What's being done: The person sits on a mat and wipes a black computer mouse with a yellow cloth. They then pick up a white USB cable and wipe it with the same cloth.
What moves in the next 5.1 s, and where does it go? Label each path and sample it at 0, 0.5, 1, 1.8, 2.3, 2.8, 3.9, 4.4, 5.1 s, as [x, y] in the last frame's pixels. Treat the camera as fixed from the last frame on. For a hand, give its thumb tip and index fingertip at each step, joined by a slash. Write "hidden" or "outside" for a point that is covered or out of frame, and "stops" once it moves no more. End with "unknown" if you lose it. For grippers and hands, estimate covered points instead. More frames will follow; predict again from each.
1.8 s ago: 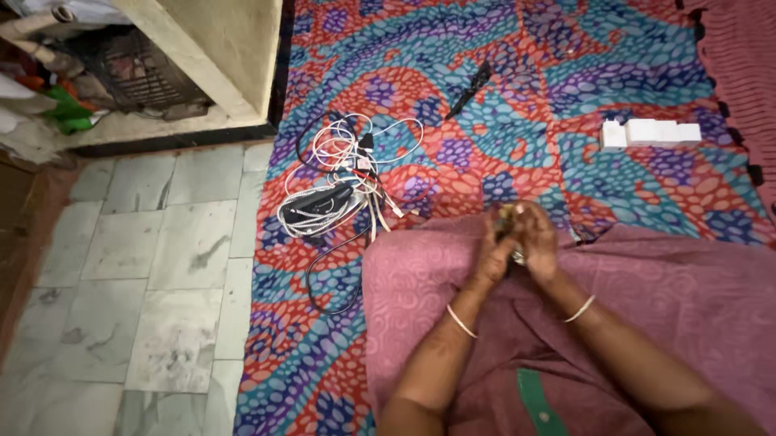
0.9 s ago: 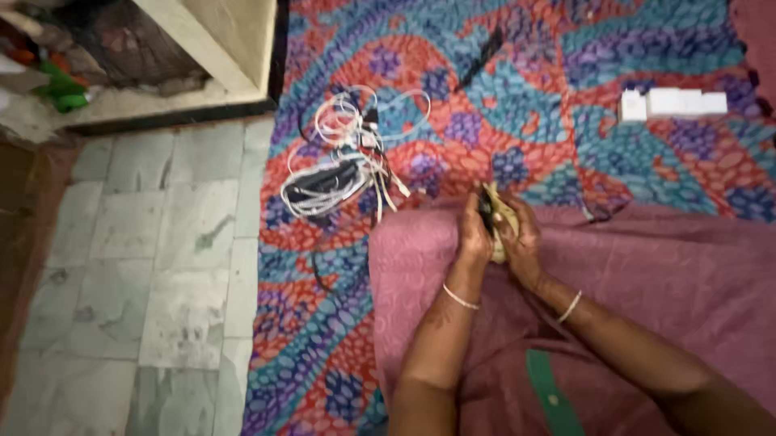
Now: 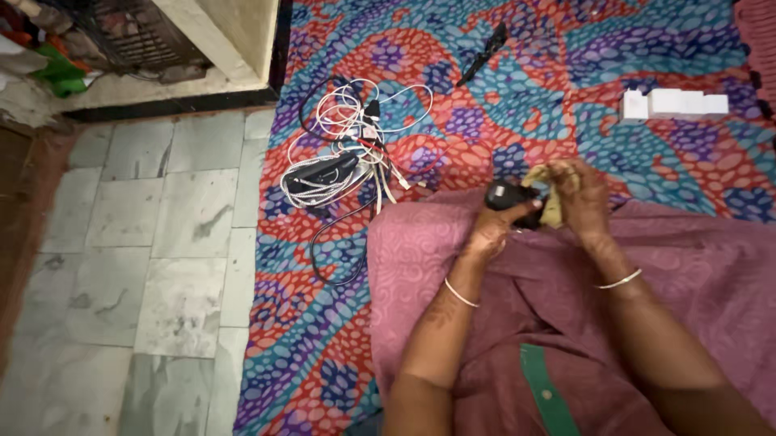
black computer mouse: [514, 202] [497, 224] [472, 207] [486, 202] [512, 214] [503, 230] [490, 197] [506, 234] [488, 207]
yellow cloth: [549, 194] [517, 225] [504, 233] [501, 220] [531, 216] [512, 221] [483, 212] [505, 208] [504, 212]
left hand: [535, 207]/[528, 193] [505, 209]/[516, 201] [479, 194]/[492, 190] [487, 192]/[486, 188] [503, 191]/[520, 193] [508, 206]/[519, 200] [465, 201]/[496, 193] [500, 204]/[517, 197] [469, 184]/[489, 185]
right hand: [556, 174]/[558, 165] [521, 224]/[515, 198] [497, 233]/[490, 221] [502, 218]/[508, 194] [538, 212]/[546, 192] [515, 208]/[521, 190] [491, 241]/[482, 219] [511, 212]/[507, 191] [506, 215]/[502, 194]

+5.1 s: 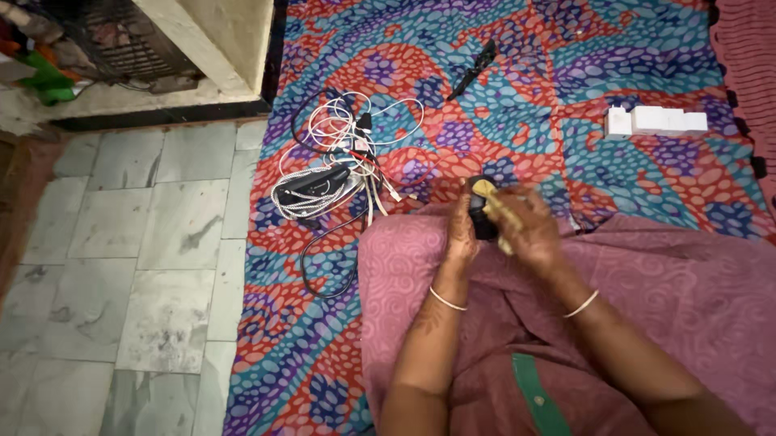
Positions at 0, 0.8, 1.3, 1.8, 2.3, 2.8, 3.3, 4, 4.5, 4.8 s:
black computer mouse: [481, 208] [520, 243] [464, 203] [468, 208] [476, 193] [560, 133] [678, 138] [674, 124] [663, 128] [658, 133]
yellow cloth: [497, 213] [535, 196] [476, 214] [490, 210] [509, 248] [585, 176] [718, 174] [696, 162] [669, 176] [662, 171]
left hand: [463, 186]/[482, 186] [521, 216]/[529, 231] [440, 197]/[453, 182] [440, 196]/[458, 188] [445, 191]/[463, 181] [461, 190]/[473, 186] [477, 186]/[486, 185] stops
right hand: [499, 217]/[495, 195] [543, 182]/[545, 171] [477, 245]/[474, 221] [497, 231]/[493, 212] [502, 215]/[494, 205] [597, 156]/[591, 158] [691, 132]/[695, 135] [689, 132]/[703, 128] [670, 156]/[673, 126] [672, 154]/[676, 132]

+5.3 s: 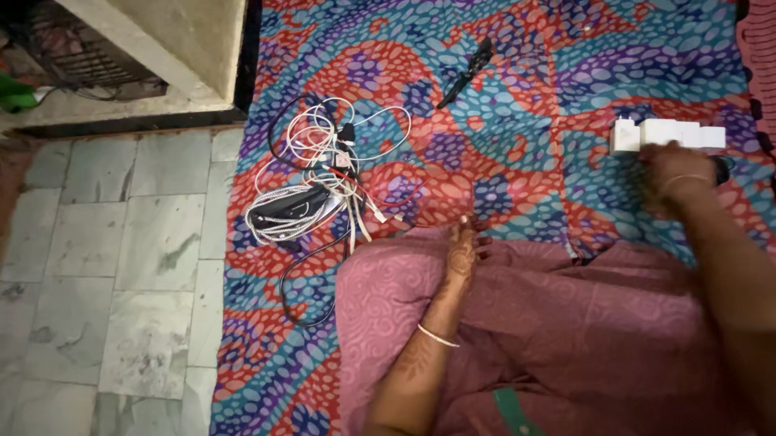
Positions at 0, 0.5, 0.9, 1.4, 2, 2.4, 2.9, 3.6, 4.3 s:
yellow cloth: [652, 194] [644, 185] [637, 178] [737, 165] [724, 161] [734, 137] [681, 165] [655, 207] [605, 219]
white charger plug: [626, 136] [631, 134] [648, 129] [645, 141] stops
left hand: [464, 221]/[474, 220] [462, 221]/[471, 219] [462, 219]/[475, 219] [466, 220]/[479, 219] [462, 219]/[476, 218] [463, 222]/[469, 221] [373, 191]/[378, 192] [377, 192]/[373, 191] [383, 193]/[381, 185]
right hand: [658, 193]/[648, 159] [628, 162]/[617, 141] [632, 168]/[639, 146] [621, 157]/[632, 140] [670, 120]/[672, 115] [747, 91]/[710, 87] [700, 135]/[655, 134] [677, 182]/[631, 184] [621, 196]/[591, 186]

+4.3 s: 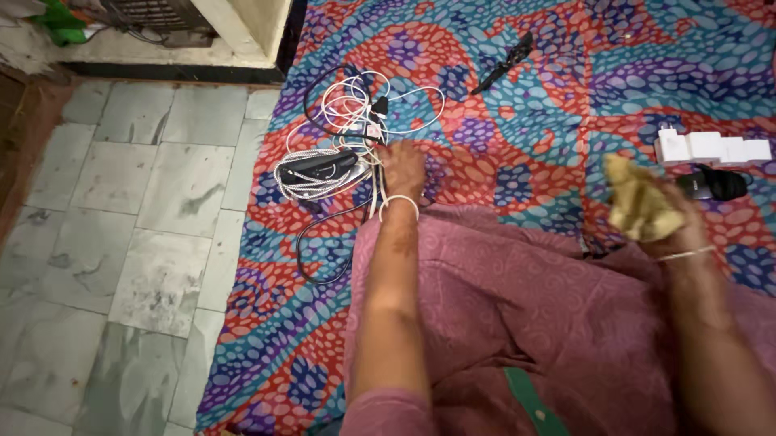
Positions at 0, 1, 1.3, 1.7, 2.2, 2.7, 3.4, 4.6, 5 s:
yellow cloth: [639, 202] [555, 247] [554, 259] [555, 242] [573, 215] [538, 234] [543, 235] [547, 229] [551, 203]
red USB cable: [386, 149] [535, 165] [540, 167] [538, 186] [508, 186] [508, 183] [505, 181] [508, 186] [489, 181]
left hand: [417, 159]/[415, 151] [535, 165]/[529, 153] [541, 162]/[538, 151] [545, 222]/[537, 204] [537, 208]/[532, 204] [532, 205]/[528, 196] [537, 200]/[531, 192] [537, 205]/[534, 198] [520, 189]/[516, 186]
right hand: [659, 180]/[630, 169] [541, 222]/[532, 205] [540, 236]/[526, 218] [541, 227]/[544, 201] [587, 202]/[593, 185] [538, 221]/[528, 203] [542, 216]/[541, 210] [552, 214]/[554, 210] [568, 196]/[566, 188]

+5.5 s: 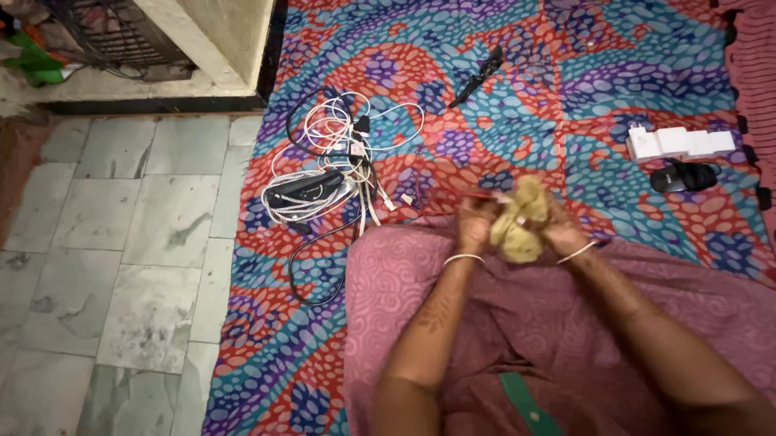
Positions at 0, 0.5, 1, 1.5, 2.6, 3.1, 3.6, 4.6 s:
yellow cloth: [520, 222] [530, 202] [507, 202] [533, 188] [521, 218] [523, 195] [546, 189] [525, 220]
red USB cable: [473, 193] [478, 195] hidden hidden hidden [494, 174] [501, 180] [502, 188]
left hand: [495, 197]/[494, 192] [519, 207]/[519, 195] [510, 204]/[508, 189] [527, 220]/[518, 192] [506, 200]/[505, 211] [511, 195]/[516, 186] [503, 188]/[505, 180] [513, 208]/[512, 207]
right hand: [519, 221]/[525, 184] [568, 191]/[549, 175] [520, 221]/[539, 180] [550, 215]/[539, 209] [542, 221]/[522, 206] [514, 219]/[511, 174] [553, 193]/[555, 168] [516, 221]/[515, 200]

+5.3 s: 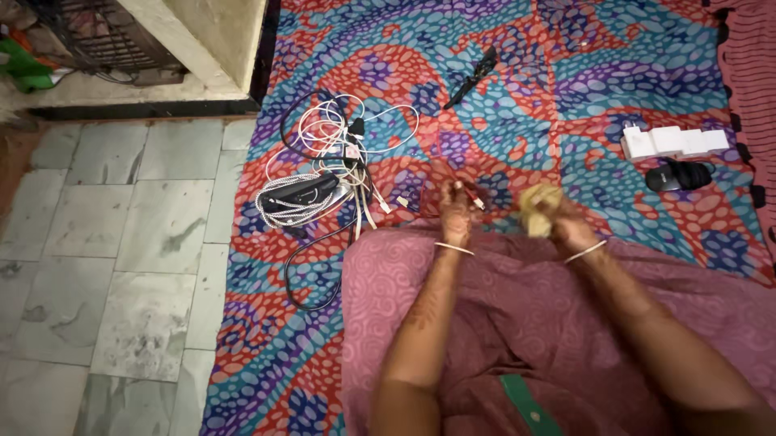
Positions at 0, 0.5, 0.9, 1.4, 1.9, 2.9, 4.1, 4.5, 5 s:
yellow cloth: [540, 208] [530, 204] [545, 200] [556, 200] [549, 200] [525, 211] [546, 204] [530, 221] [606, 180]
red USB cable: [460, 183] [540, 169] [552, 167] [565, 173] [555, 178] [533, 188] [525, 192] [530, 192] [558, 205]
left hand: [464, 188]/[468, 188] [512, 230]/[529, 194] [521, 229]/[528, 194] [531, 224]/[530, 211] [533, 229]/[531, 202] [516, 221]/[518, 214] [508, 213]/[509, 204] [524, 231]/[531, 215] [526, 229]/[529, 220]
right hand: [540, 199]/[533, 195] [535, 220]/[531, 202] [539, 197]/[537, 184] [554, 200]/[554, 182] [552, 198]/[544, 186] [530, 215]/[520, 207] [575, 191]/[552, 185] [530, 214]/[526, 203] [622, 161]/[616, 153]

